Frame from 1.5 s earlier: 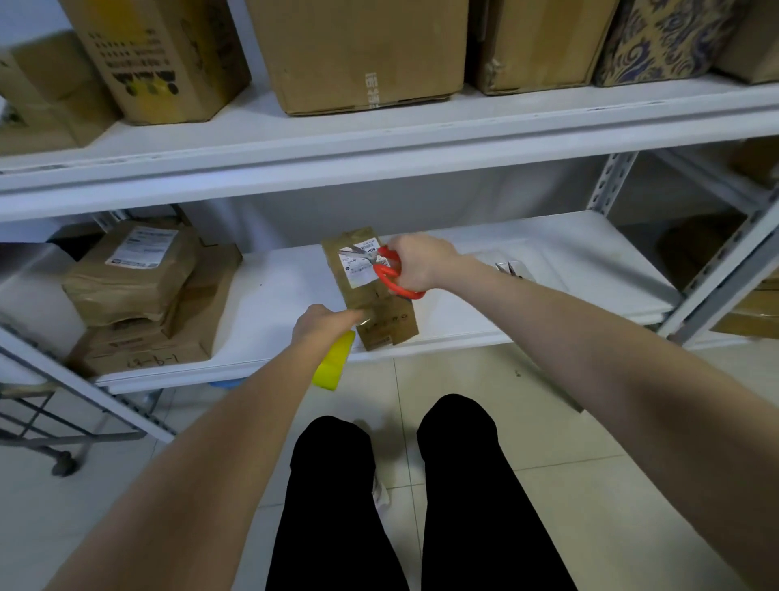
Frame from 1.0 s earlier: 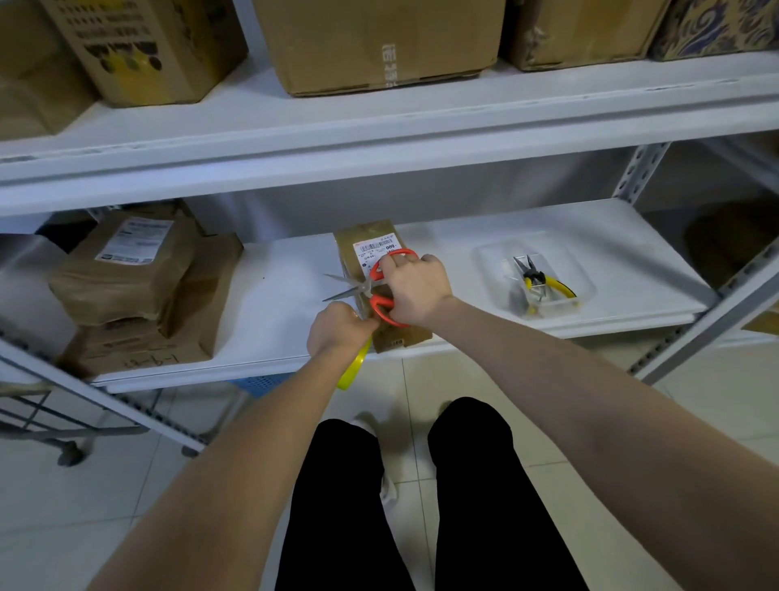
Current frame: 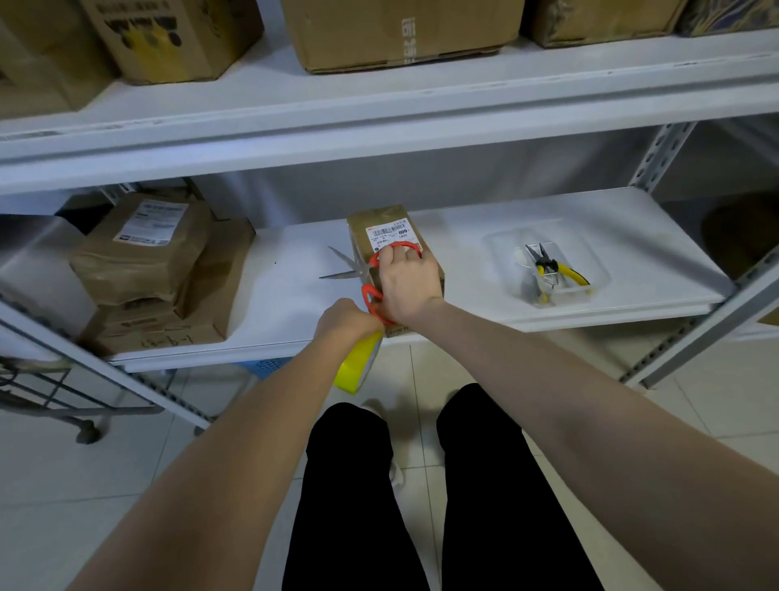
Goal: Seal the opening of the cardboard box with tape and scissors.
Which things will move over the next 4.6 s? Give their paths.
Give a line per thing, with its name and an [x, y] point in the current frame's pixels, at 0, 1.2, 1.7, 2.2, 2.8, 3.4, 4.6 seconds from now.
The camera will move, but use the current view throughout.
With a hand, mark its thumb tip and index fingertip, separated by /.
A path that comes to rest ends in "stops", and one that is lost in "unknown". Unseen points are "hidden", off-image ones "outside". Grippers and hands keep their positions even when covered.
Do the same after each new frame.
small cardboard box with white label: [392, 262] [375, 262] stops
yellow tape roll: [359, 361] [340, 332] [345, 337] [343, 333] [367, 314] [346, 336] [362, 335]
red-handled scissors: [369, 275] [448, 278] [446, 308] stops
left hand: [383, 324]/[362, 323] [352, 284]/[353, 292] [358, 289]/[356, 299] [345, 277]/[355, 286] [374, 295]/[375, 278] [362, 289]/[357, 298] [378, 285]/[362, 289]
right hand: [374, 286]/[390, 254] [444, 281]/[459, 286] [438, 278]/[436, 279] [349, 290]/[354, 295] [384, 263]/[387, 277] [378, 251]/[384, 262] [373, 262]/[389, 244]

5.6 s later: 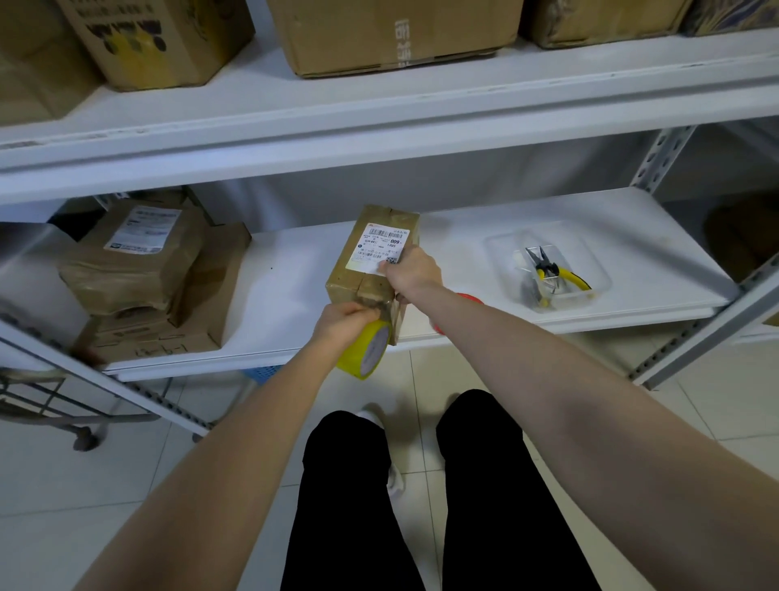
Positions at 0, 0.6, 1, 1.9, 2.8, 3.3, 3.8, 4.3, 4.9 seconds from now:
small cardboard box with white label: [376, 266] [371, 267] [372, 267] [394, 271] stops
yellow tape roll: [364, 349] [362, 362] [364, 355] [372, 354] [369, 358] [372, 359] [367, 362] [360, 370] [348, 364]
red-handled scissors: [450, 311] [450, 311] [450, 311] [447, 305] [460, 337] [433, 344] [427, 342] [431, 341] [430, 336]
left hand: [378, 311]/[376, 313] [376, 307]/[369, 323] [370, 320]/[373, 323] [391, 312]/[381, 323] [382, 323]/[382, 322] [374, 321]/[375, 320] [369, 322]/[360, 324] [372, 333]/[359, 332] [384, 318]/[361, 325]
right hand: [378, 263]/[387, 261] [369, 292]/[375, 291] [366, 296]/[371, 281] [446, 308]/[461, 306] [441, 333]/[467, 353] [403, 331]/[430, 354] [396, 334]/[428, 349] [392, 336]/[429, 344] [396, 350]/[423, 339]

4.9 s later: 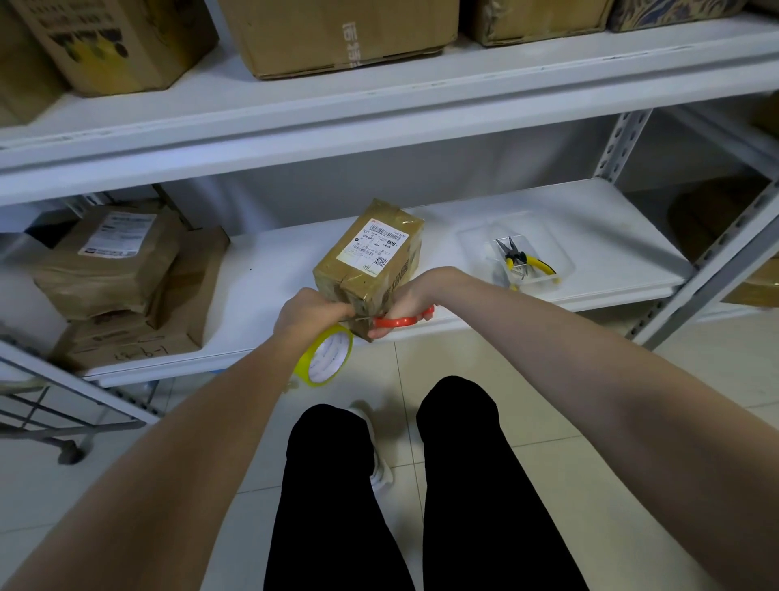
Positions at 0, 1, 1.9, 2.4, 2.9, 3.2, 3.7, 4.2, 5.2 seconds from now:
small cardboard box with white label: [370, 262] [370, 262] [358, 256] [353, 253] [352, 260] [356, 257] [350, 248] [333, 258] [333, 264]
yellow tape roll: [324, 355] [325, 354] [317, 354] [317, 352] [315, 343] [315, 335] [307, 330] [307, 308] [293, 320]
red-handled scissors: [397, 320] [430, 286] [419, 283] stops
left hand: [357, 309]/[335, 317] [355, 298]/[343, 318] [344, 314]/[330, 324] [337, 314]/[320, 319] [330, 298]/[317, 306] [343, 282]/[330, 288] [327, 287]/[317, 292] [314, 267]/[312, 268] [292, 280]/[291, 284]
right hand: [369, 338]/[396, 327] [435, 291]/[449, 291] [361, 313]/[361, 286] [355, 306]/[354, 283] [375, 235]/[371, 220] [371, 269]/[351, 228] [388, 257]/[369, 221] [373, 274]/[365, 218] [324, 292]/[350, 255]

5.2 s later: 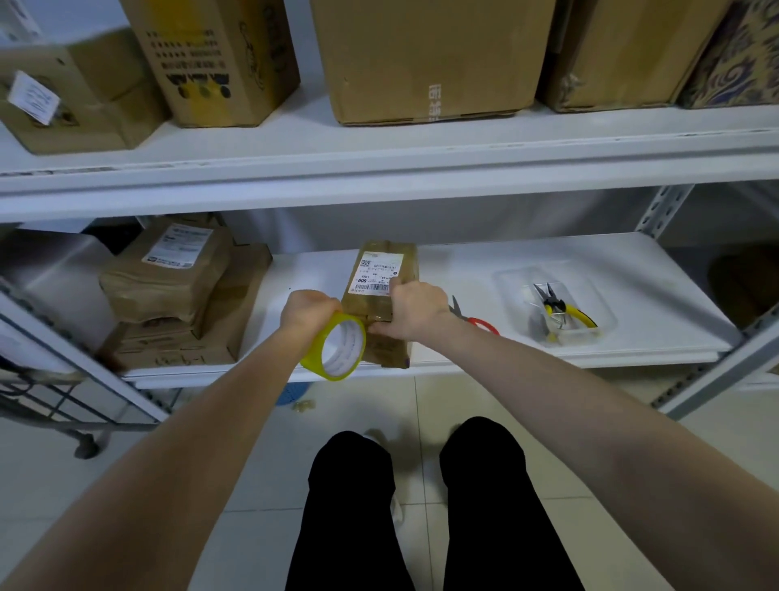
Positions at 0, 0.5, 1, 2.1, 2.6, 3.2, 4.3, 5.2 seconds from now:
yellow tape roll: [336, 346] [331, 344] [339, 329] [354, 361] [350, 361] [345, 364] [354, 382] [355, 374]
left hand: [339, 307]/[338, 312] [328, 299]/[334, 305] [352, 313]/[331, 286] [357, 317]/[342, 328] [357, 319]/[337, 326] [354, 321]/[337, 330] [352, 326]/[351, 349] [357, 338]/[361, 340]
right hand: [369, 322]/[396, 288] [336, 308]/[336, 310] [357, 291]/[349, 298] [363, 289]/[366, 294] [365, 293]/[367, 299] [352, 280]/[377, 284] [352, 305]/[370, 299] [358, 324]/[365, 305]

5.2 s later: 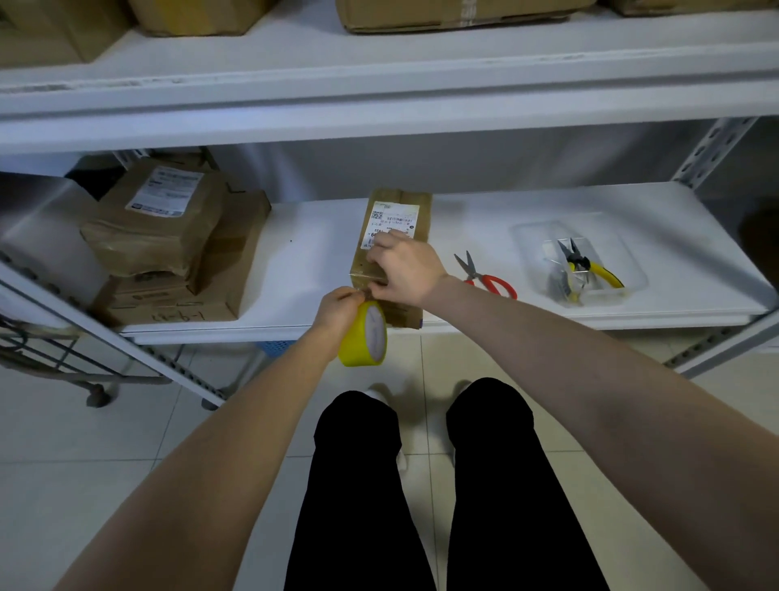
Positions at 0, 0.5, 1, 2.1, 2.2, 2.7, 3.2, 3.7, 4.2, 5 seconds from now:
yellow tape roll: [363, 334] [372, 336] [372, 334] [376, 337] [377, 337] [381, 342] [360, 360] [354, 346] [350, 351] [345, 363]
red-handled scissors: [482, 279] [482, 279] [478, 285] [470, 309] [461, 309] [429, 306] [441, 313] [517, 303] [476, 287] [487, 306]
left hand: [365, 296]/[369, 298] [375, 297]/[376, 302] [373, 282]/[373, 301] [378, 304]/[378, 304] [378, 305]/[377, 305] [381, 305]/[378, 311] [373, 320]/[367, 323] [398, 285]/[360, 300] [387, 300]/[359, 302] [364, 319]/[344, 326]
right hand: [367, 281]/[373, 260] [382, 279]/[378, 257] [479, 292]/[492, 288] [434, 300]/[466, 323] [427, 302]/[459, 322] [402, 304]/[432, 315] [408, 313]/[449, 321] [492, 314]/[520, 306] [471, 292]/[482, 300] [363, 276]/[378, 255]

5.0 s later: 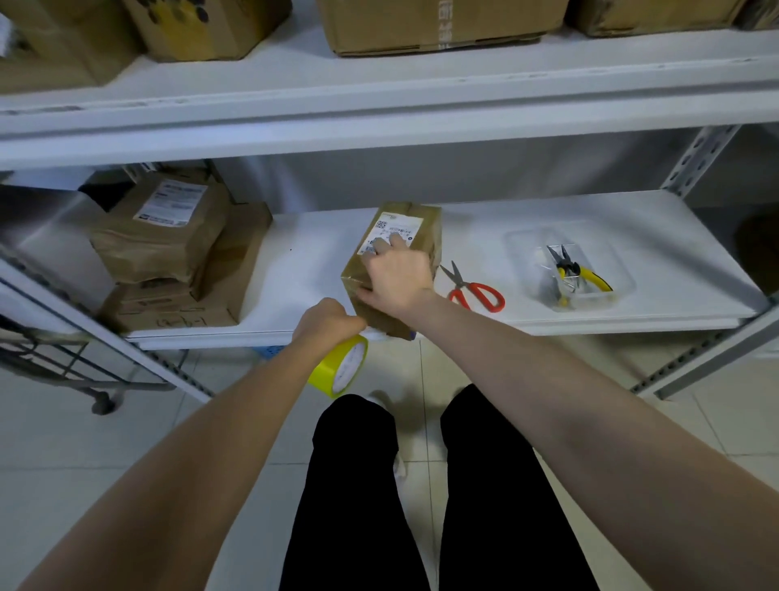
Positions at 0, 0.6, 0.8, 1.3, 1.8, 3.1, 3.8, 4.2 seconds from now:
yellow tape roll: [340, 366] [339, 335] [348, 320] [362, 297] [368, 308] [389, 347] stops
left hand: [358, 323]/[338, 329] [346, 290]/[348, 298] [354, 275]/[353, 285] [356, 248]/[355, 250] [389, 261]/[377, 257] [405, 298]/[393, 284] stops
right hand: [356, 281]/[371, 261] [363, 265]/[370, 263] [385, 244]/[375, 251] [367, 253]/[372, 265] [410, 232]/[415, 248] [417, 266]/[423, 271] [388, 273]/[430, 237] [416, 243]/[430, 239]

